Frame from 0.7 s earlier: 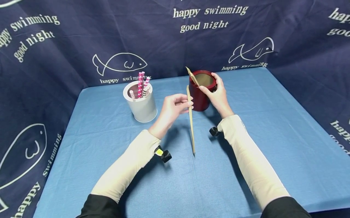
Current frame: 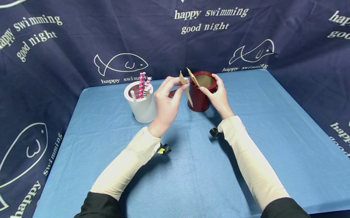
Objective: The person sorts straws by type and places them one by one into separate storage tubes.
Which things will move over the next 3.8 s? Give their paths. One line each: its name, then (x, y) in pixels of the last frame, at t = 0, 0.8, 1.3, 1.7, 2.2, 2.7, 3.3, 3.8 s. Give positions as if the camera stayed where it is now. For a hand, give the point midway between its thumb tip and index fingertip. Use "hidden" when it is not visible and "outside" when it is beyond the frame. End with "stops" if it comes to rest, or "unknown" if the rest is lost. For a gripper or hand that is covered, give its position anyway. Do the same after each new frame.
brown paper-wrapped straw: (186, 90) (198, 75) (196, 74) (195, 72) (198, 70) (194, 71) stops
left hand: (192, 82) (195, 79) (198, 78) (197, 76) (200, 76) (200, 78) (200, 80) (200, 82)

